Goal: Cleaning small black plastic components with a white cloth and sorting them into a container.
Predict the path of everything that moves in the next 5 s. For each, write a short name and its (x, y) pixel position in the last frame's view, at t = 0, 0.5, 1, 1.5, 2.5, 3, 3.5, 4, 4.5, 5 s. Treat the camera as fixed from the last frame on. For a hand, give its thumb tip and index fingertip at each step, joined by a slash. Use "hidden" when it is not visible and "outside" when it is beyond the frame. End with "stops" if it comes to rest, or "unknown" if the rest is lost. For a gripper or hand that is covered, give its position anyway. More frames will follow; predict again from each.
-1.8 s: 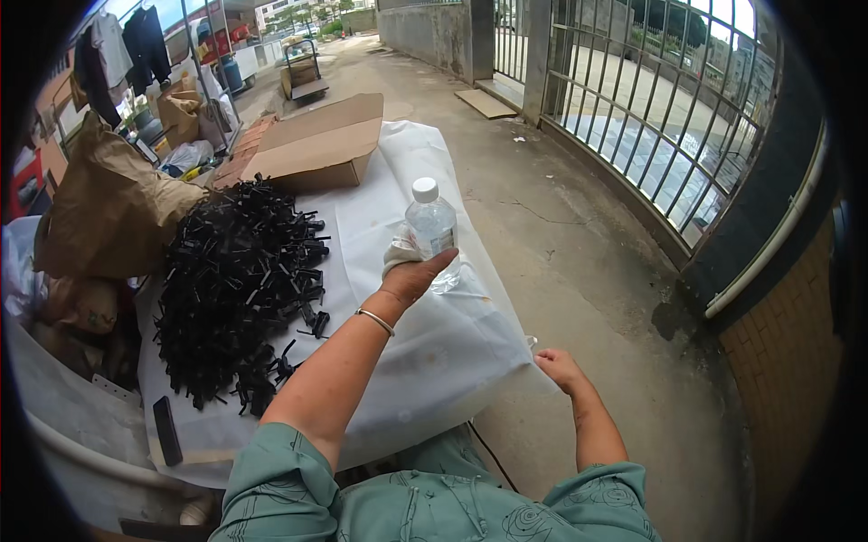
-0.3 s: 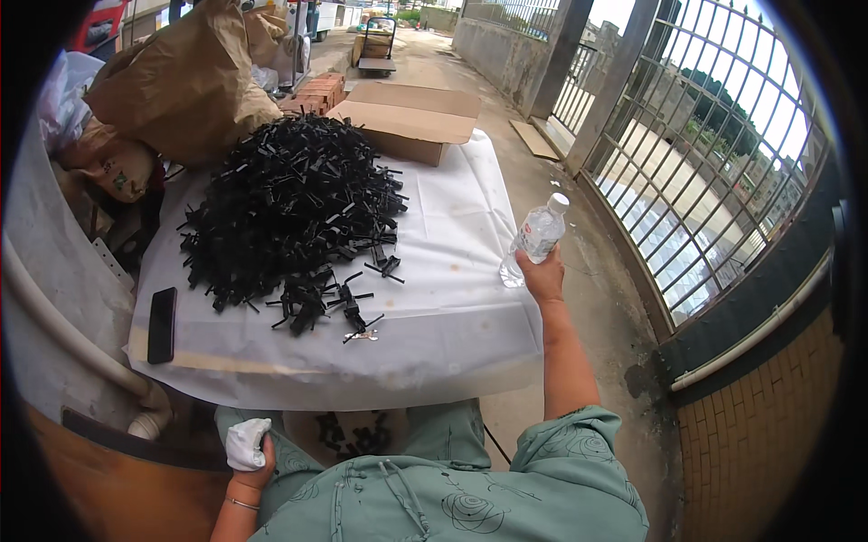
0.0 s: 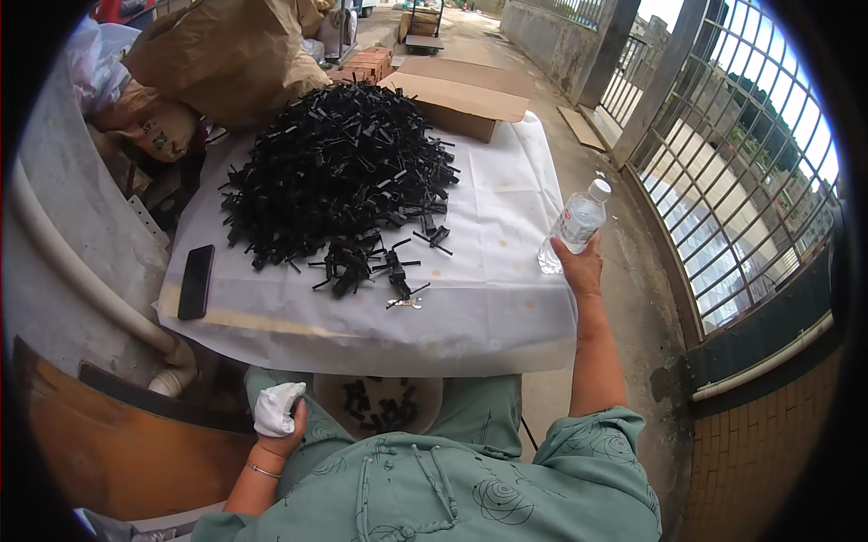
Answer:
black plastic clip: hidden hidden hidden hidden (356, 318) (349, 326) (357, 337) (341, 326) (352, 341) (364, 356)
left hand: (301, 402)/(302, 391) (321, 370)/(321, 349) (362, 297)/(364, 283) (376, 448)/(380, 431) (364, 328)/(349, 304) (353, 339)/(348, 319) (360, 346)/(357, 321) (346, 332)/(342, 306) (360, 350)/(361, 326) (366, 368)/(367, 340)
right hand: (554, 240)/(582, 227) (422, 310)/(426, 301) (408, 322)/(409, 316) (413, 297)/(414, 282) (373, 336)/(378, 327) (373, 332)/(375, 339) (361, 340)/(367, 352) (373, 346)/(369, 337) (369, 342)/(375, 349) (379, 339)/(388, 342)

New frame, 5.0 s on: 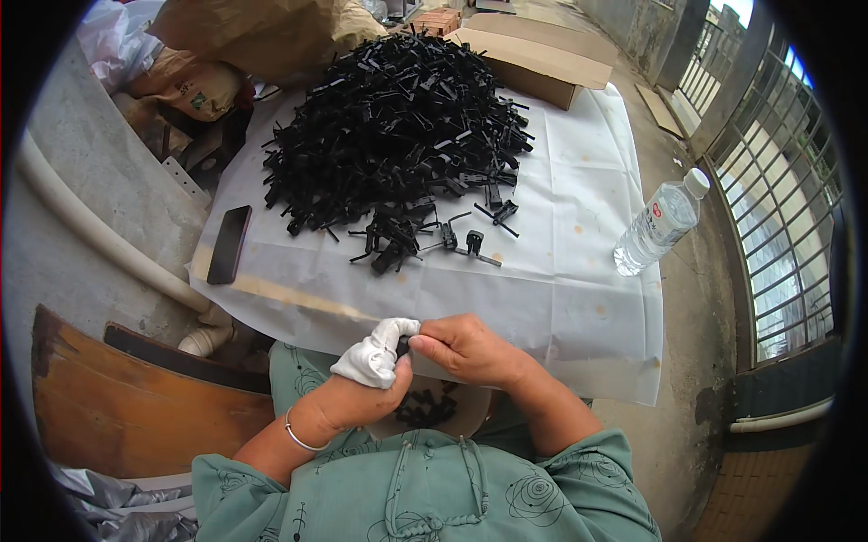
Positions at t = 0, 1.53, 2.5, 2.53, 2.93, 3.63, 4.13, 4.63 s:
black plastic clip: (473, 244) (415, 318) (405, 319) (406, 320) (392, 337) hidden hidden hidden
black plastic clip: (448, 236) (448, 236) (448, 236) (448, 236) (448, 236) (453, 245) (428, 313) (416, 312)
left hand: (404, 359)/(410, 327) (414, 332)/(412, 303) (405, 331)/(411, 308) (405, 331)/(411, 307) (400, 353)/(400, 320) (403, 276)/(412, 252) (418, 328)/(430, 305) (417, 326)/(418, 295)
right hand: (424, 328)/(435, 330) (417, 323)/(421, 331) (418, 327)/(424, 332) (416, 327)/(423, 332) (424, 307)/(436, 308) (457, 261)/(471, 251) (427, 326)/(435, 299) (421, 310)/(436, 309)

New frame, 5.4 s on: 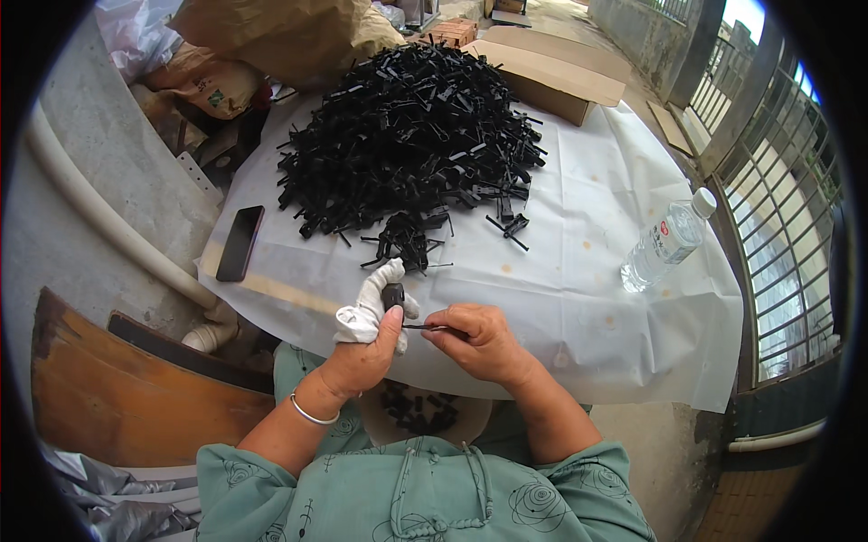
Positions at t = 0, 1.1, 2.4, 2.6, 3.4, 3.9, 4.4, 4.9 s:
black plastic clip: hidden (392, 265) (421, 312) (420, 318) (412, 323) (410, 324) hidden hidden
black plastic clip: hidden hidden hidden hidden hidden hidden (391, 270) (422, 287)
left hand: (403, 314)/(403, 278) (393, 282)/(387, 249) (423, 328)/(423, 303) (423, 329)/(423, 301) (422, 335)/(429, 303) (419, 337)/(425, 314) (399, 290)/(398, 267) (416, 291)/(414, 274)
right hand: (427, 336)/(430, 326) (439, 308)/(450, 307) (432, 318)/(440, 325) (427, 319)/(431, 329) (423, 331)/(436, 333) (424, 328)/(436, 338) (433, 317)/(443, 323) (415, 333)/(425, 319)

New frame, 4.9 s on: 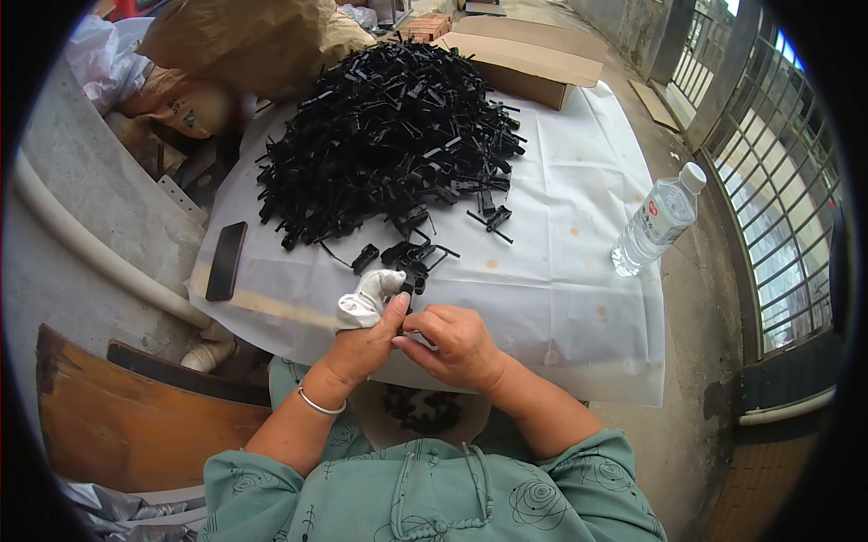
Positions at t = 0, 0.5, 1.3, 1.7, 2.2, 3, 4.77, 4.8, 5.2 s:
black plastic clip: (406, 291) (412, 302) (387, 302) (394, 317) hidden hidden hidden hidden hidden
black plastic clip: hidden hidden (419, 295) (419, 295) (419, 296) (413, 320) (281, 407) (288, 406) hidden
left hand: (401, 296)/(398, 278) (412, 321)/(411, 291) (391, 312)/(392, 281) (404, 334)/(412, 306) (397, 367)/(397, 332) (403, 341)/(407, 310) (298, 430)/(292, 402) (300, 432)/(293, 405) (380, 404)/(377, 372)
right hand: (402, 338)/(410, 325) (421, 305)/(430, 309) (420, 326)/(417, 312) (414, 328)/(426, 330) (425, 322)/(436, 306) (412, 331)/(429, 333) (301, 419)/(324, 416) (303, 420)/(326, 415) (399, 357)/(411, 356)

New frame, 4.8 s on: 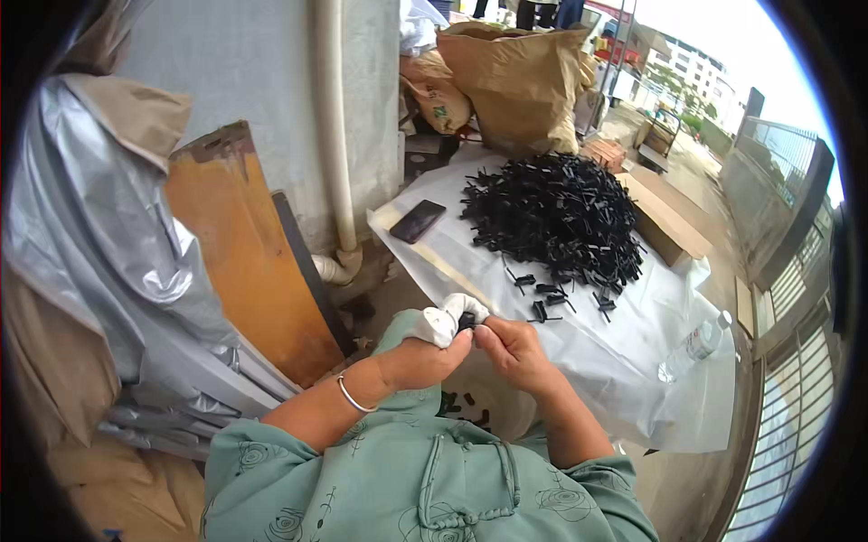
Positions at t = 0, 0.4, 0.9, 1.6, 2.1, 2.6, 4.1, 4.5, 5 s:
black plastic clip: (540, 312) (540, 312) (533, 320) (530, 334) (525, 329) (518, 328) hidden hidden hidden
black plastic clip: (525, 280) (525, 280) (525, 280) (525, 280) (525, 280) (525, 280) (525, 280) (532, 292) (551, 317)
left hand: (474, 336)/(486, 318) (498, 370)/(510, 350) (542, 320)/(545, 301) (542, 332)/(548, 322) (540, 328)/(550, 310) (533, 324)/(543, 309) (529, 303)/(531, 300) (527, 299)/(533, 282) (546, 328)/(551, 313)
right hand: (484, 330)/(489, 341) (529, 350)/(530, 357) (553, 344)/(555, 342) (548, 326)/(552, 330) (542, 326)/(535, 336) (541, 333)/(545, 328) (518, 338)/(534, 331) (532, 331)/(540, 330) (552, 318)/(553, 327)

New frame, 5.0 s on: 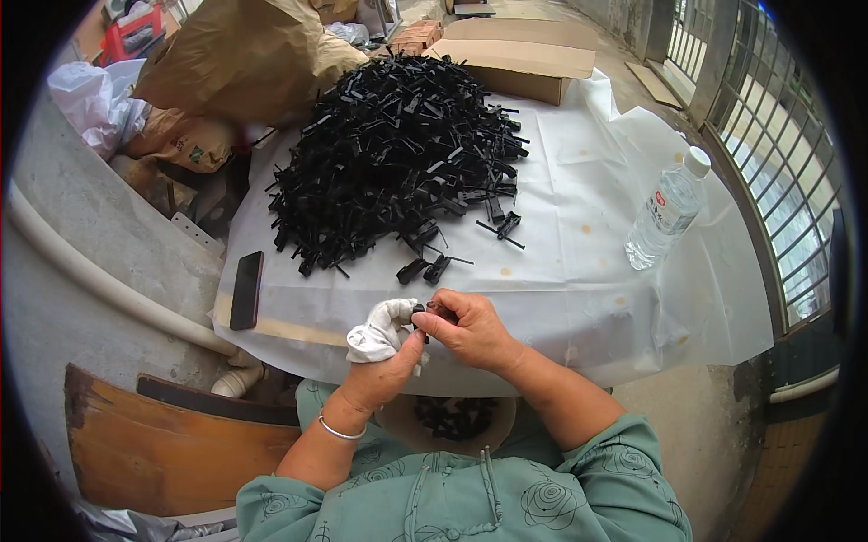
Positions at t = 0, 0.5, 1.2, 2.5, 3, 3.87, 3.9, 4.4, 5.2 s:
black plastic clip: (411, 271) (411, 271) (411, 271) (420, 305) (417, 309) (417, 322) (416, 323) (394, 316) (401, 343)
left hand: (422, 333)/(416, 305) (414, 334)/(410, 304) (414, 338)/(420, 310) (406, 299)/(405, 292) (416, 317)/(408, 292) (419, 336)/(416, 311) (419, 336)/(415, 310) (398, 329)/(398, 295) (405, 353)/(409, 331)
right hand: (421, 313)/(433, 318) (415, 324)/(420, 339) (419, 329)/(429, 331) (433, 314)/(438, 300) (417, 348)/(434, 351) (420, 325)/(426, 338) (418, 326)/(424, 339) (427, 339)/(429, 329) (409, 347)/(419, 352)

